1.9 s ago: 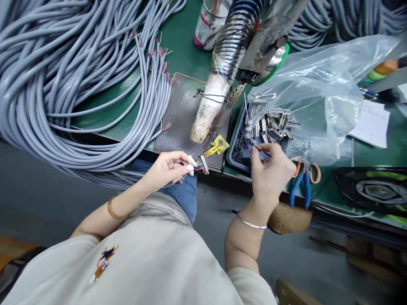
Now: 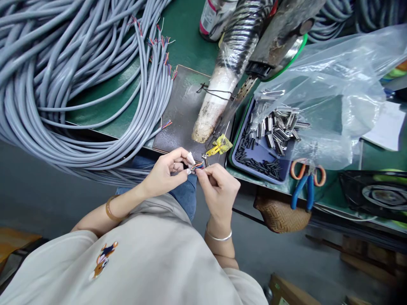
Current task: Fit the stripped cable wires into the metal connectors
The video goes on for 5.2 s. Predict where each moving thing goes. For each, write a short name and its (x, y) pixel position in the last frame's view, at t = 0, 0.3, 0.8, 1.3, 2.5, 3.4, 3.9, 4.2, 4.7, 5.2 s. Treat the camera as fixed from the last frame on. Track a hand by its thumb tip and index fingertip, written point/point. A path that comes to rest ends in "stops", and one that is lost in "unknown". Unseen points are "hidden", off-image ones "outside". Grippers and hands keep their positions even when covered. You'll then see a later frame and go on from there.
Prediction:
grey cable with metal connector: (197, 166) (197, 165) (200, 158) (202, 150) (203, 148) (203, 147) (201, 156) (201, 156) (201, 151) (203, 147)
thin solder wire: hidden (236, 152) hidden hidden hidden hidden hidden hidden (252, 126) (254, 118)
left hand: (193, 175)/(191, 166) (196, 174)/(196, 170) (198, 165)/(194, 165) (196, 154)/(196, 158) (198, 152)/(198, 156) (198, 152)/(200, 156) (198, 162)/(195, 166) (201, 163)/(195, 164) (198, 156)/(195, 157) (198, 150)/(200, 152)
right hand: (197, 169)/(198, 179) (238, 177)/(240, 171) (209, 167)/(211, 171) (210, 162)/(213, 166) (208, 156)/(209, 159) (209, 157)/(209, 160) unknown

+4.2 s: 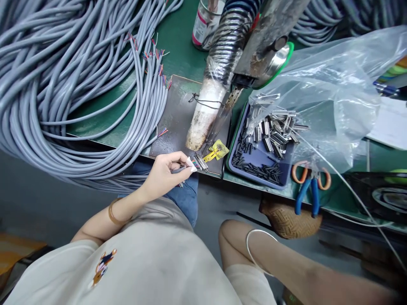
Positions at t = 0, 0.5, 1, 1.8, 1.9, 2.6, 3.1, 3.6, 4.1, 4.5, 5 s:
grey cable with metal connector: (196, 164) (195, 158) (197, 155) (197, 158) (196, 155) (198, 156) (197, 159) (196, 176) (197, 175) (198, 175) (174, 186)
thin solder wire: hidden (244, 133) (245, 126) (244, 126) (243, 126) (244, 126) (243, 127) (242, 130) (240, 134) (238, 135) (234, 153)
left hand: (196, 171)/(190, 172) (193, 163)/(190, 164) (193, 158)/(194, 160) (194, 162)/(195, 164) (192, 159)/(194, 161) (193, 161)/(196, 163) (194, 165)/(195, 167) (201, 175)/(190, 180) (196, 181)/(190, 185) (194, 181)/(191, 184) (168, 162)/(168, 162)

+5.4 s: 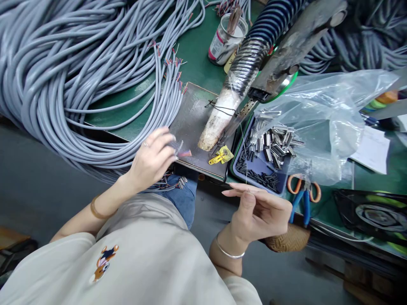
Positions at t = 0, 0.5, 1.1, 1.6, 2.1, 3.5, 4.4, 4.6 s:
grey cable with stripped wires: (179, 154) (192, 236) (200, 171) (204, 170) (202, 171) (198, 169) stops
thin solder wire: (245, 161) (264, 171) (253, 154) (253, 160) (253, 157) (249, 155) stops
left hand: (174, 157)/(174, 158) (196, 242)/(180, 227) (207, 178)/(197, 172) (204, 175)/(200, 174) (202, 174)/(199, 174) (208, 170)/(194, 175) stops
right hand: (242, 190)/(250, 194) (280, 216)/(267, 204) (224, 177)/(214, 180) (211, 171)/(208, 173) (211, 172)/(207, 176) (207, 172)/(203, 179) (206, 172)/(200, 173) (202, 175)/(196, 173)

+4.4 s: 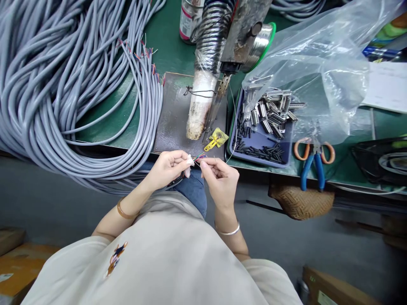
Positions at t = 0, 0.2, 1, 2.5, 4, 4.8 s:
thin solder wire: (236, 134) (237, 134) (239, 133) (245, 137) (241, 136) (238, 136)
left hand: (202, 161)/(191, 168) (200, 159)/(190, 170) (192, 162)/(187, 170) (196, 170)/(198, 173) (195, 171)/(193, 170) (199, 167)/(194, 168)
right hand: (201, 162)/(196, 164) (198, 166)/(192, 165) (205, 163)/(201, 160) (207, 168)/(207, 171) (205, 165)/(203, 163) (201, 167)/(200, 173)

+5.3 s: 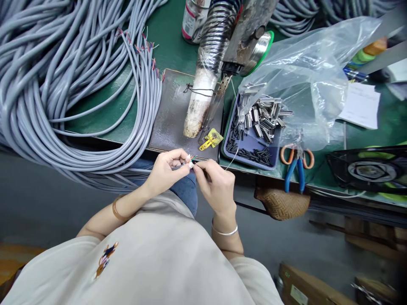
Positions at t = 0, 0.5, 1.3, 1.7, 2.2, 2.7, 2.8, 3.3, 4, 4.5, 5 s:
grey cable with stripped wires: (191, 164) (197, 174) (182, 157) (185, 156) (190, 156) (192, 153) (192, 151) (192, 148) stops
metal connector: hidden hidden hidden (262, 132) (245, 156) (203, 151) (201, 149) (205, 148) stops
thin solder wire: (238, 140) (280, 162) (229, 118) (229, 119) (225, 127) (222, 144) (220, 146) hidden hidden hidden hidden
left hand: (197, 166)/(188, 167) (194, 176)/(197, 181) (187, 156)/(177, 156) (191, 159)/(181, 156) (195, 160)/(188, 157) (200, 155)/(186, 156) (200, 154)/(186, 154) (197, 151)/(188, 152) (196, 148)/(188, 152) stops
right hand: (194, 166)/(192, 172) (288, 194)/(300, 182) (249, 120)/(250, 123) (255, 130)/(259, 133) (252, 159)/(258, 166) (208, 160)/(207, 159) (209, 159)/(207, 159) (207, 155)/(208, 160) (206, 153)/(206, 156) (206, 155)/(206, 159) (205, 152)/(204, 155)

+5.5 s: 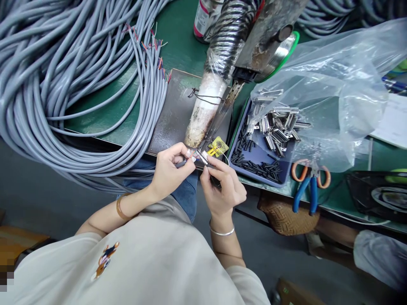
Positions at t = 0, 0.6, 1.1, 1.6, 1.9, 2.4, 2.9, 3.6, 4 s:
right hand: (204, 169)/(203, 172) (203, 168)/(204, 172) (204, 161)/(205, 165) (209, 169)/(210, 171) (239, 184)/(250, 180) (200, 171)/(201, 174) (203, 165)/(204, 168) (202, 165)/(204, 171) (202, 162)/(204, 167)

